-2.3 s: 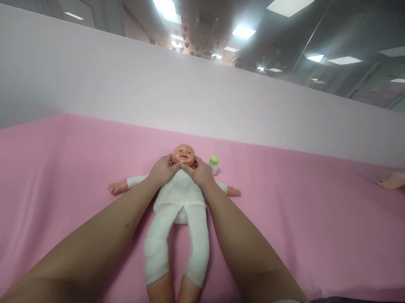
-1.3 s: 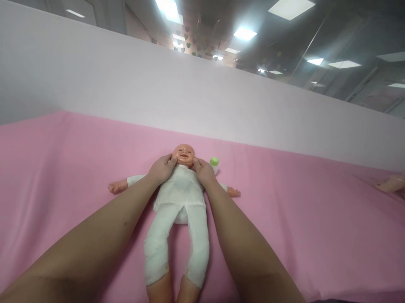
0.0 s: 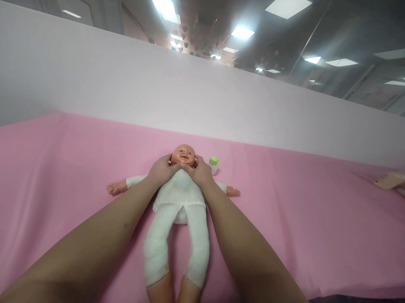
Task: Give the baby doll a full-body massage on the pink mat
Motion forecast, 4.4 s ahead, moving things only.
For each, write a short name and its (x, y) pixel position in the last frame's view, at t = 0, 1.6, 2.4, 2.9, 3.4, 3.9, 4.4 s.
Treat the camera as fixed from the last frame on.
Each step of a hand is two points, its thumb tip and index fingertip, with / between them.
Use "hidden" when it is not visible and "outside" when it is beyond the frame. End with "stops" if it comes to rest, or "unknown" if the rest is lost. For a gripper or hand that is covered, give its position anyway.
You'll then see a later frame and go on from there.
left hand: (183, 165)/(179, 161) (177, 159)/(177, 157) unknown
right hand: (181, 166)/(193, 157) (190, 161)/(191, 161) (215, 164)/(214, 153) (212, 166)/(208, 156) (199, 165)/(198, 153) (156, 205)/(159, 178) (165, 195)/(172, 169)

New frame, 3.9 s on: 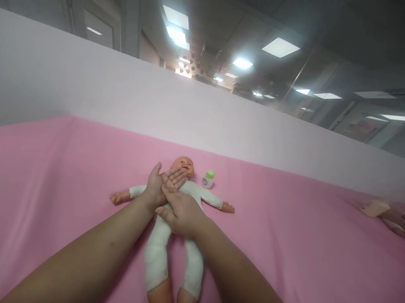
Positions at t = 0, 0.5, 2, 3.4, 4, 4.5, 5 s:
baby doll in white outfit: (179, 210) (179, 210) (179, 210) (179, 210) (178, 209) (171, 210) (177, 210)
left hand: (162, 164)/(180, 167) (166, 163)/(187, 169) (165, 160)/(187, 165) (163, 161)/(184, 166) (176, 183)/(176, 185) (175, 184)/(175, 186) (175, 187)/(177, 189)
right hand: (155, 212)/(160, 187) (163, 203)/(172, 179) (149, 222)/(158, 182) (148, 224)/(158, 183) (182, 218)/(177, 204) (166, 240)/(162, 209) (191, 189)/(187, 188)

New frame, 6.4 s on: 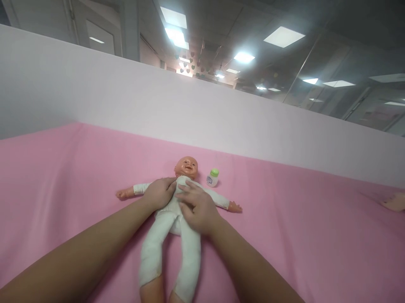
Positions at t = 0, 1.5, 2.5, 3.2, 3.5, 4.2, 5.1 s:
left hand: (177, 184)/(181, 185) (197, 230)/(208, 219) (171, 184)/(175, 184) (171, 184)/(174, 184) (190, 208)/(198, 207) (179, 186)/(182, 180) (169, 185)/(168, 190)
right hand: (182, 208)/(173, 198) (199, 195)/(196, 191) (154, 262)/(151, 220) (198, 190)/(195, 184) (201, 198)/(196, 191) (202, 195)/(196, 190) (186, 197)/(186, 183)

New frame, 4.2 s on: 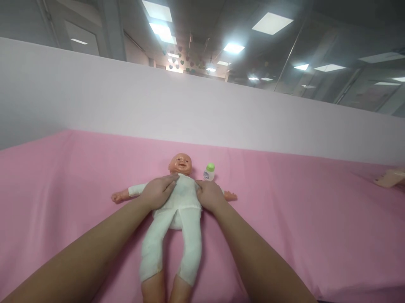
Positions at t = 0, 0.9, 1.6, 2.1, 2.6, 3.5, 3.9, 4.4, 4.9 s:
left hand: (176, 183)/(179, 177) (166, 183)/(166, 188) (143, 187)/(137, 177) (140, 176)/(134, 172) (132, 178)/(132, 175) (130, 179)/(134, 173) (136, 175)/(134, 176) (132, 174)/(136, 174) (134, 179)/(135, 173)
right hand: (200, 190)/(194, 185) (183, 193)/(183, 180) (225, 201)/(224, 190) (222, 188)/(230, 192) (227, 184)/(227, 182) (228, 184)/(229, 182) (224, 186)/(227, 184) (225, 181)/(226, 187) (225, 188)/(224, 183)

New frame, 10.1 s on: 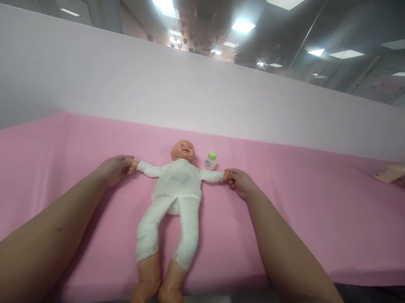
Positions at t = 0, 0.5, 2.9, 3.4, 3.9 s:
left hand: (132, 165)/(135, 159) (148, 168)/(144, 166) (168, 176)/(169, 169) (148, 163)/(143, 161) unknown
right hand: (226, 175)/(226, 173) (218, 176)/(220, 173) (208, 179)/(204, 167) (219, 171)/(222, 166) (201, 192)/(187, 186)

